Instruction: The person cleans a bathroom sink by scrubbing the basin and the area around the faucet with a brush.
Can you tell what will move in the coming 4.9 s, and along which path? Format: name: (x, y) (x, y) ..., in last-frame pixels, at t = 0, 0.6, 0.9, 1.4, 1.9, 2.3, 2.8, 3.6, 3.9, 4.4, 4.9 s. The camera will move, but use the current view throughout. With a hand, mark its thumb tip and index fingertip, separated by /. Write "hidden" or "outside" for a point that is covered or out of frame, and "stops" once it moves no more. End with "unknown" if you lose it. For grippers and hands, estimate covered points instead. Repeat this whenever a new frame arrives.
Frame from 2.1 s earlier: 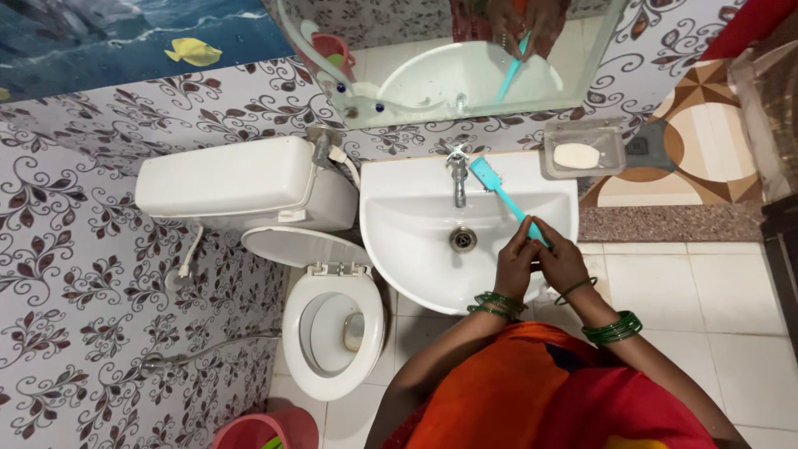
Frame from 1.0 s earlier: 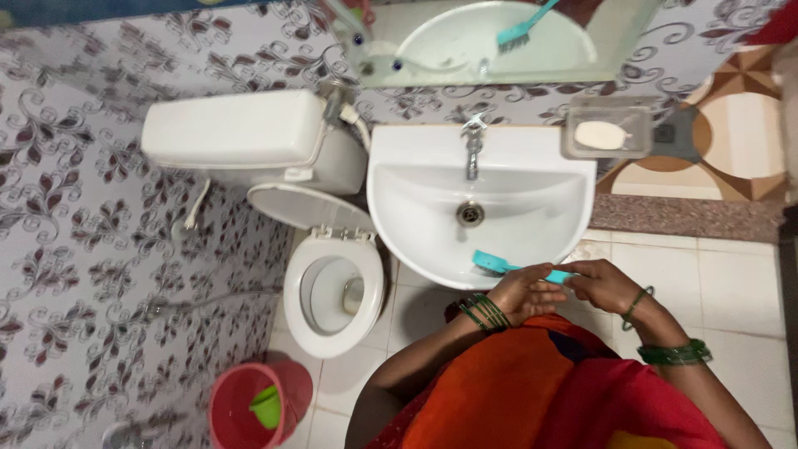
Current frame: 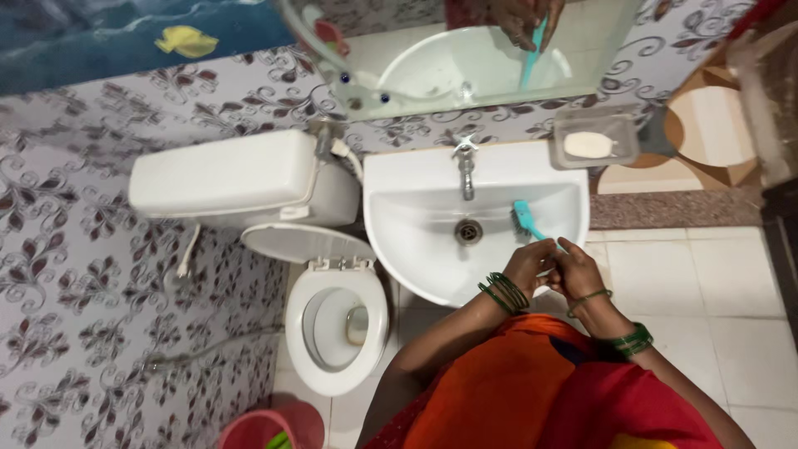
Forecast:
turquoise scrub brush: (537, 234) (505, 264) (445, 260) (536, 238) (499, 239) (445, 242) (444, 238) (446, 259) (496, 262) (524, 271) (504, 290)
left hand: (552, 244)/(559, 250) (524, 261)/(528, 270) (467, 263)/(467, 257) (548, 248)/(552, 240) (514, 248)/(514, 238) (464, 255)/(459, 243) (464, 253)/(464, 241) (461, 275)/(460, 262) (505, 277)/(512, 272) (538, 289)/(544, 280) (522, 307)/(519, 292)
right hand: (560, 252)/(558, 239) (527, 270)/(515, 272) (468, 268)/(454, 265) (553, 256)/(552, 240) (519, 254)/(514, 242) (466, 260)/(457, 247) (464, 255)/(458, 243) (465, 278)/(458, 267) (504, 287)/(505, 266) (547, 295)/(540, 280) (534, 312)/(520, 294)

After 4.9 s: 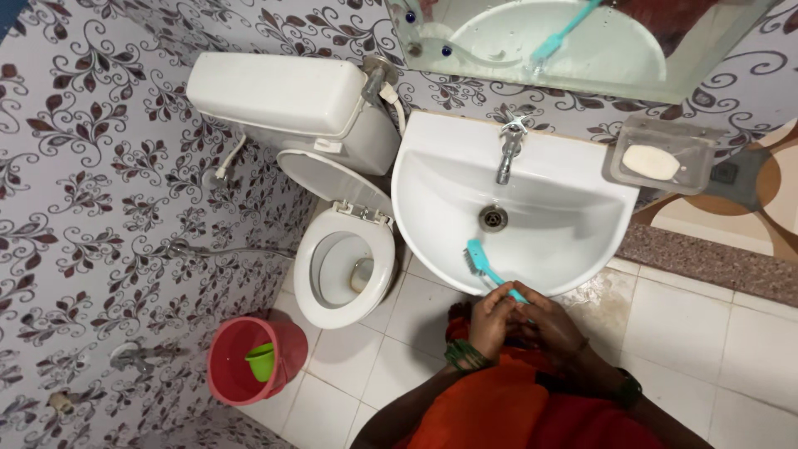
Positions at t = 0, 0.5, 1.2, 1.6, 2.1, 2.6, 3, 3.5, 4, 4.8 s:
turquoise scrub brush: (497, 278) (569, 287) (573, 290) (573, 264) (527, 188) (534, 182) (540, 184) (567, 192) (566, 193) (543, 218)
left hand: (510, 300)/(513, 285) (581, 319)/(587, 300) (593, 317)/(596, 301) (586, 322)/(585, 282) (539, 232)/(536, 205) (536, 227)/(541, 204) (540, 226)/(551, 206) (560, 231)/(573, 214) (564, 233)/(573, 215) (554, 267)/(559, 239)
right hand: (520, 307)/(513, 287) (595, 328)/(587, 300) (613, 329)/(597, 304) (595, 322)/(590, 284) (540, 232)/(542, 208) (534, 229)/(544, 203) (541, 228)/(551, 204) (556, 236)/(576, 214) (559, 235)/(576, 217) (557, 267)/(561, 239)

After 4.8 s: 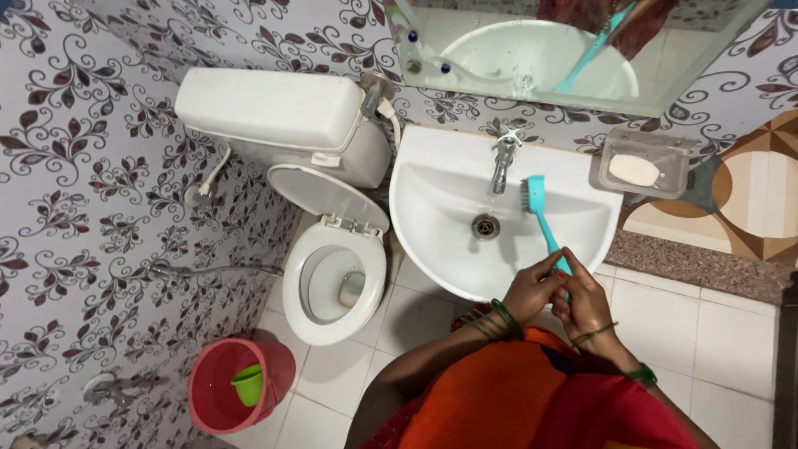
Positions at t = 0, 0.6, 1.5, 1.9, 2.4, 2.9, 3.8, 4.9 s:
turquoise scrub brush: (547, 231) (475, 220) (425, 173) (464, 192) (452, 238) (552, 269) (522, 282) (492, 251)
left hand: (561, 277)/(562, 250) (498, 256)/(492, 234) (455, 209)/(442, 190) (485, 237)/(477, 214) (474, 255)/(463, 243) (566, 274)/(568, 284) (533, 283)/(540, 284) (503, 258)/(509, 257)
right hand: (565, 277)/(564, 251) (497, 253)/(493, 234) (446, 206)/(441, 187) (479, 235)/(481, 215) (473, 255)/(469, 244) (571, 287)/(562, 281) (537, 286)/(530, 288) (509, 261)/(500, 255)

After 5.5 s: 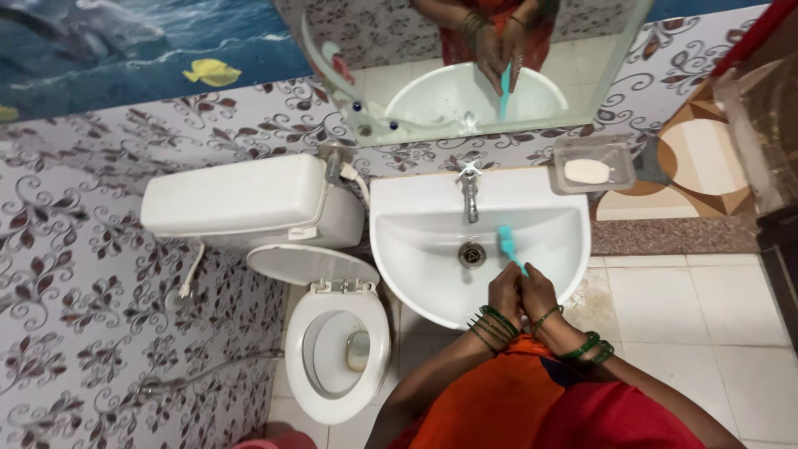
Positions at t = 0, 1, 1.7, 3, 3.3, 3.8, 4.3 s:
turquoise scrub brush: (515, 261) (546, 265) (451, 269) (513, 225) (541, 221) (565, 218) (546, 214)
left hand: (517, 267)/(520, 275) (553, 274)/(557, 281) (467, 279)/(459, 272) (536, 255)/(530, 243) (570, 256)/(557, 236) (575, 255)/(573, 229) (553, 249)/(541, 223)
right hand: (523, 275)/(523, 265) (558, 283)/(558, 271) (471, 284)/(465, 273) (537, 266)/(528, 244) (572, 260)/(560, 244) (584, 267)/(582, 246) (561, 261)/(561, 239)

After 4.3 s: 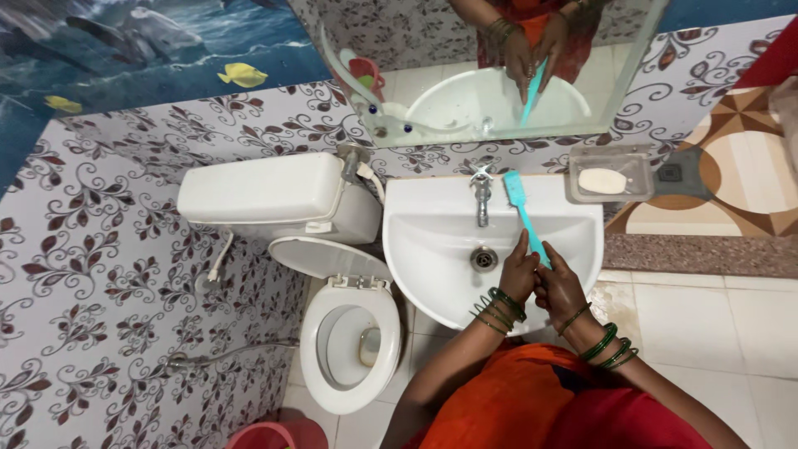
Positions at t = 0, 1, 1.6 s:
turquoise scrub brush: (527, 222) (590, 270) (518, 307)
left hand: (536, 256)/(526, 231) (595, 309)/(585, 279) (533, 313)/(516, 301)
right hand: (540, 268)/(543, 246) (595, 323)/(608, 291) (539, 318)/(533, 309)

